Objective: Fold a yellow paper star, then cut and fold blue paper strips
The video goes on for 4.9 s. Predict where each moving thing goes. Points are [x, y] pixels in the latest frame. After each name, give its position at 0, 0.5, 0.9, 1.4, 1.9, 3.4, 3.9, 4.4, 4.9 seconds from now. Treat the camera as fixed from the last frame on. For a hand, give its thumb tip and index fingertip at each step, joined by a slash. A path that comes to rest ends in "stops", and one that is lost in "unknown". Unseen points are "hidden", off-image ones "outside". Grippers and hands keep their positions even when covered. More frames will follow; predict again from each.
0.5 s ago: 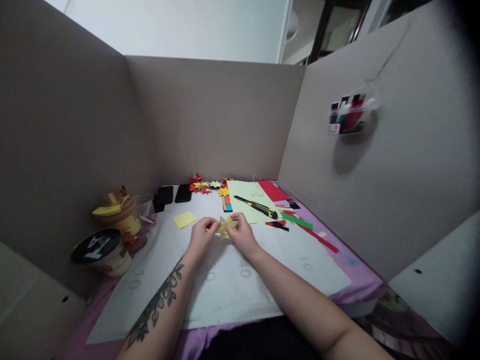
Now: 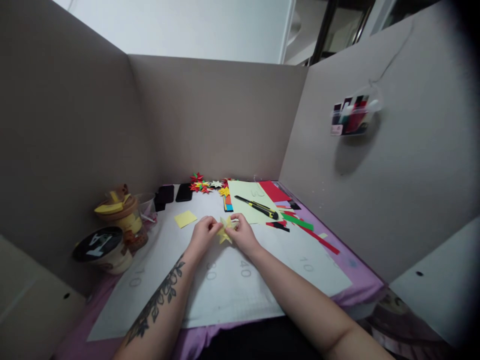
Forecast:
yellow paper star: [226, 230] [224, 229] [223, 230] [219, 220] [223, 232] [224, 226] stops
left hand: [220, 224]/[217, 230] [221, 226]/[212, 221] [221, 230]/[217, 221] [220, 225]/[215, 217] [224, 233]/[222, 226] [226, 228]/[224, 227] [225, 226]/[222, 221] stops
right hand: [226, 229]/[230, 219] [227, 228]/[231, 218] [226, 230]/[230, 220] [225, 226]/[231, 216] [227, 234]/[227, 222] [232, 226]/[229, 226] [233, 226]/[229, 227] [233, 226]/[230, 227] [234, 228]/[229, 232]

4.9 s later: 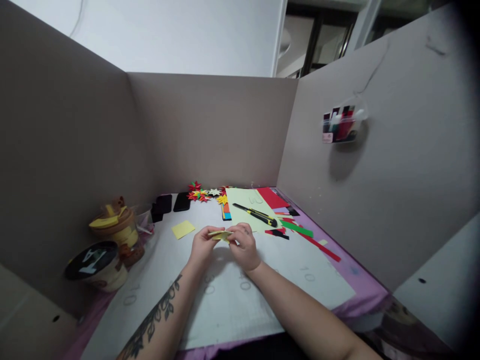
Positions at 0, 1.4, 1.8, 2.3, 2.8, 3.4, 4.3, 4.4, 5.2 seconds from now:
right hand: [233, 238]/[227, 243] [230, 228]/[234, 231] [228, 235]/[231, 237] [230, 235]/[228, 222] [232, 232]/[229, 221] [231, 236]/[228, 235] stops

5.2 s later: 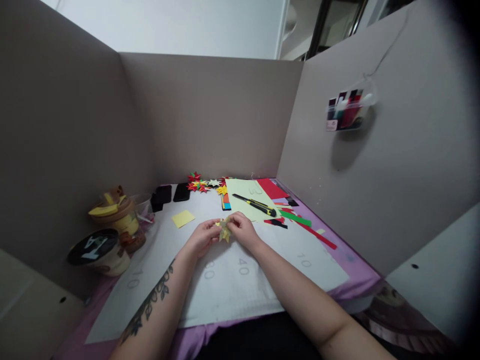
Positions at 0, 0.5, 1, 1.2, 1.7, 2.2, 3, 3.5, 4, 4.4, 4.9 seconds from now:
left hand: [226, 229]/[228, 224] [225, 227]/[229, 222] [226, 228]/[226, 221] [225, 229]/[223, 219] [222, 226]/[224, 218] [225, 232]/[225, 218] [225, 229]/[225, 220] [228, 228]/[226, 223] [225, 225]/[224, 220] [221, 229]/[219, 217] [220, 223]/[216, 216]

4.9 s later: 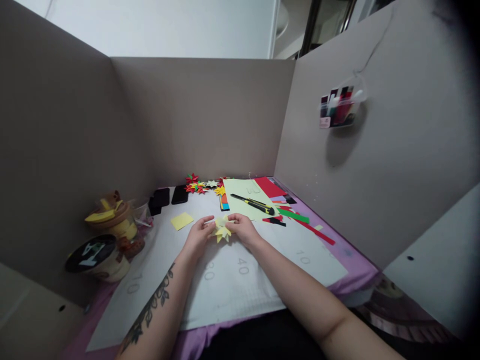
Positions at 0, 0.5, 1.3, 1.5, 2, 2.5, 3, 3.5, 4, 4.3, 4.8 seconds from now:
yellow paper star: [222, 229] [221, 228] [220, 225] [220, 224] [220, 223] [218, 226] [220, 225] [214, 221] [219, 230] stops
left hand: [219, 224]/[215, 217] [220, 226]/[220, 219] [220, 230]/[217, 216] [219, 227]/[215, 213] [216, 224]/[209, 211] [218, 227]/[215, 218] [208, 216]/[214, 217] [215, 221]/[209, 217] [220, 232]/[216, 226] stops
right hand: [225, 225]/[227, 221] [223, 224]/[221, 217] [224, 223]/[223, 220] [222, 223]/[220, 218] [225, 220]/[220, 220] [222, 227]/[218, 222] [228, 225]/[221, 225] [222, 224]/[220, 214] [223, 226]/[222, 218] stops

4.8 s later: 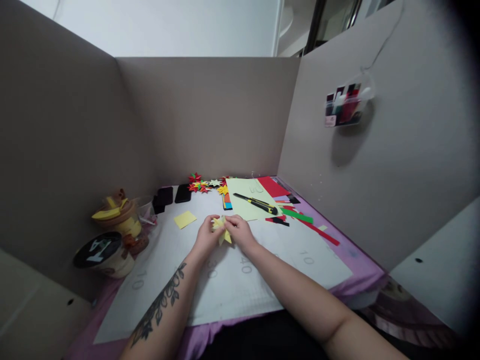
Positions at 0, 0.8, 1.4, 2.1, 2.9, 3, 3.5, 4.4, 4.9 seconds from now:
yellow paper star: [222, 229] [218, 227] [216, 224] [221, 225] [231, 216] [230, 219] [225, 225] stops
left hand: [224, 228]/[220, 218] [220, 225]/[213, 219] [218, 221]/[212, 217] [224, 229]/[221, 226] [225, 234]/[230, 219] [222, 227]/[224, 220] [224, 226]/[220, 222] [225, 225]/[217, 216] [222, 226]/[216, 216]
right hand: [226, 223]/[221, 218] [227, 223]/[224, 212] [222, 227]/[223, 213] [228, 223]/[228, 220] [230, 218]/[231, 214] [231, 218]/[233, 213] [227, 222]/[227, 216] stops

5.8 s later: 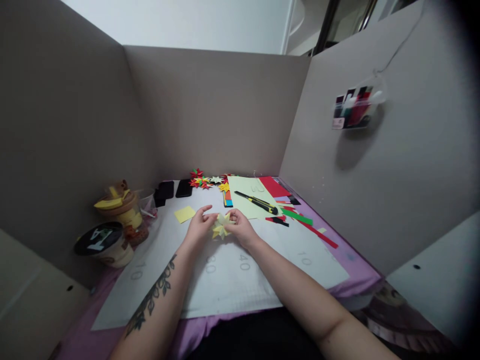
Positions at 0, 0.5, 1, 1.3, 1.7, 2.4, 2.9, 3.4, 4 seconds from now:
left hand: [217, 213]/[213, 207] [223, 223]/[219, 216] [222, 222]/[218, 215] [222, 222]/[220, 215] [222, 223]/[220, 216] [223, 223]/[220, 217] [222, 218]/[220, 215] [224, 225]/[222, 218] [226, 226]/[222, 220]
right hand: [226, 228]/[228, 217] [227, 223]/[228, 218] [230, 219]/[227, 218] stops

